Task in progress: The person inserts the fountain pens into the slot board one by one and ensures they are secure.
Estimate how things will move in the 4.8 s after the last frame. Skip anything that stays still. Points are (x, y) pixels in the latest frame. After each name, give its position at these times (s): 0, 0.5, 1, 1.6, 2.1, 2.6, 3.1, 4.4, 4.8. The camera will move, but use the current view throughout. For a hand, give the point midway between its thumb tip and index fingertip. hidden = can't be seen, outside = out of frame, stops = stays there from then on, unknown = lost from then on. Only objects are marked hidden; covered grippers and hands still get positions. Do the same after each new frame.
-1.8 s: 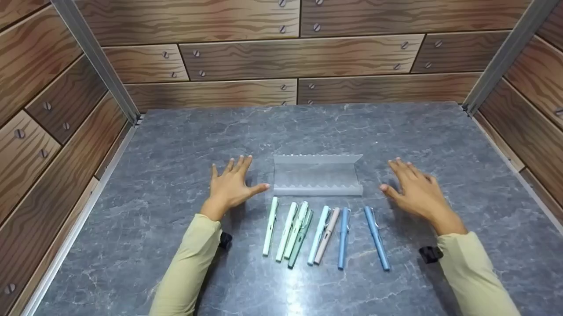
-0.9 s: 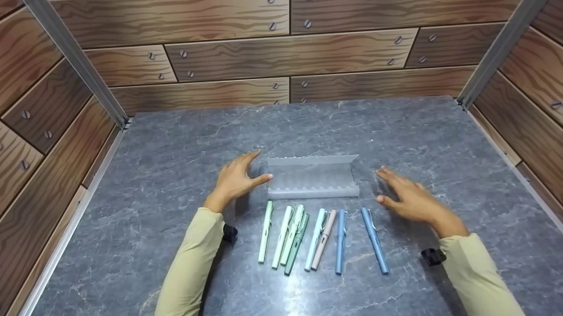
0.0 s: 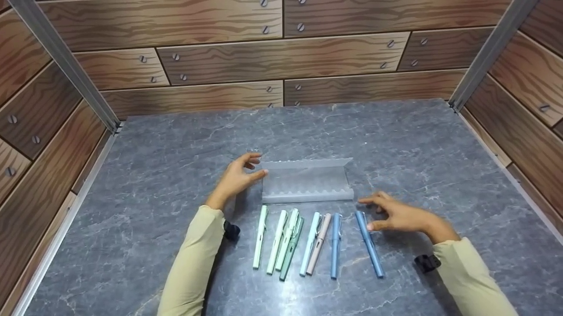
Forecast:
blue fountain pen: (369, 244) (369, 244) (369, 244) (369, 243) (370, 240) (371, 236) (372, 232) (364, 218) (365, 208)
right hand: (369, 216) (367, 223) (368, 225) (370, 225) (371, 222) (373, 217) (375, 214) (372, 199) (373, 191)

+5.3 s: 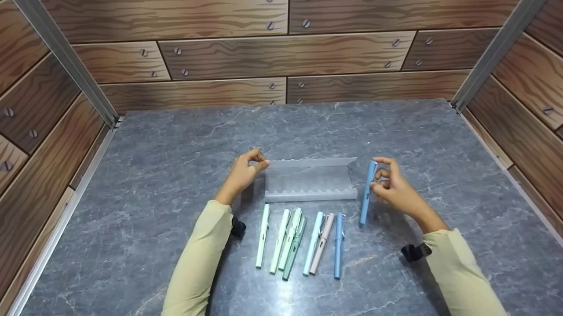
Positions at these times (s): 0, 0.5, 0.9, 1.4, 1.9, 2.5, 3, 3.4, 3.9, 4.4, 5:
blue fountain pen: (368, 192) (364, 182) (361, 173) (361, 165) (357, 163) (353, 165) stops
right hand: (378, 177) (376, 166) (373, 161) (373, 154) (368, 154) (362, 156) (360, 157) (359, 157) (358, 157) (363, 162) (352, 183)

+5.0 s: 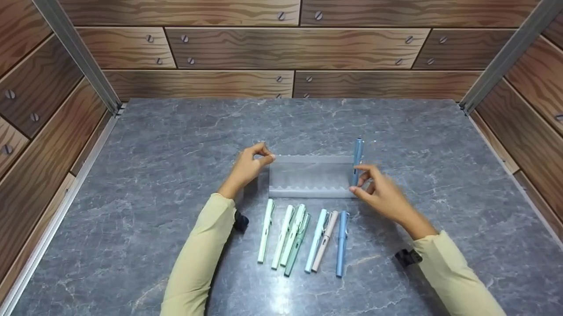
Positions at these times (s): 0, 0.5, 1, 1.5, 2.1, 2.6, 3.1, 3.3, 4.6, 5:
blue fountain pen: (341, 244) (341, 244) (341, 244) (341, 244) (341, 244) (341, 244) (341, 243) (341, 242) (353, 231) (353, 223)
right hand: (358, 182) (350, 201) (351, 214) (350, 222) (349, 224) (350, 226) (350, 226) (350, 225) (361, 212) (362, 205)

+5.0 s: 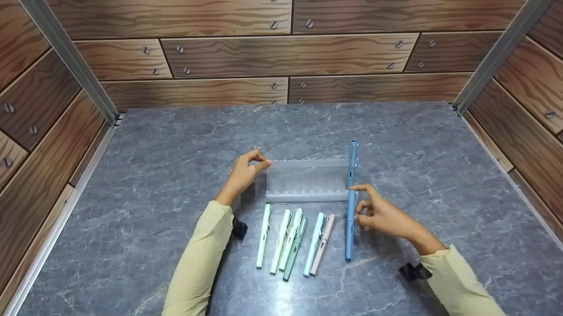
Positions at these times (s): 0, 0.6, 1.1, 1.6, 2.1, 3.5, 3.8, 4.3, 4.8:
blue fountain pen: (350, 226) (352, 216) (350, 199) (351, 189) (352, 179) (349, 166) (347, 166) stops
right hand: (359, 208) (360, 198) (358, 184) (358, 176) (360, 167) (360, 157) (358, 157) (354, 158) (353, 160)

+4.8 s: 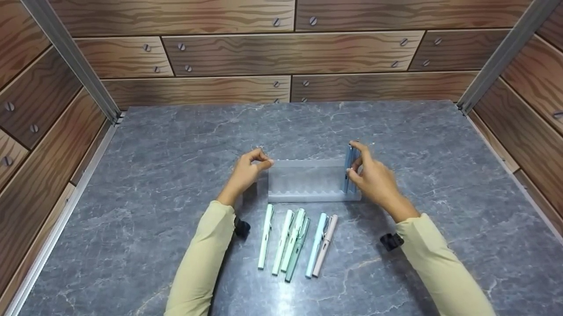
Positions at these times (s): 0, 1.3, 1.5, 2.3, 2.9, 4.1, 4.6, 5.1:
right hand: (356, 160) (353, 159) (353, 159) (353, 167) (348, 181) (340, 218) (338, 224) (337, 226)

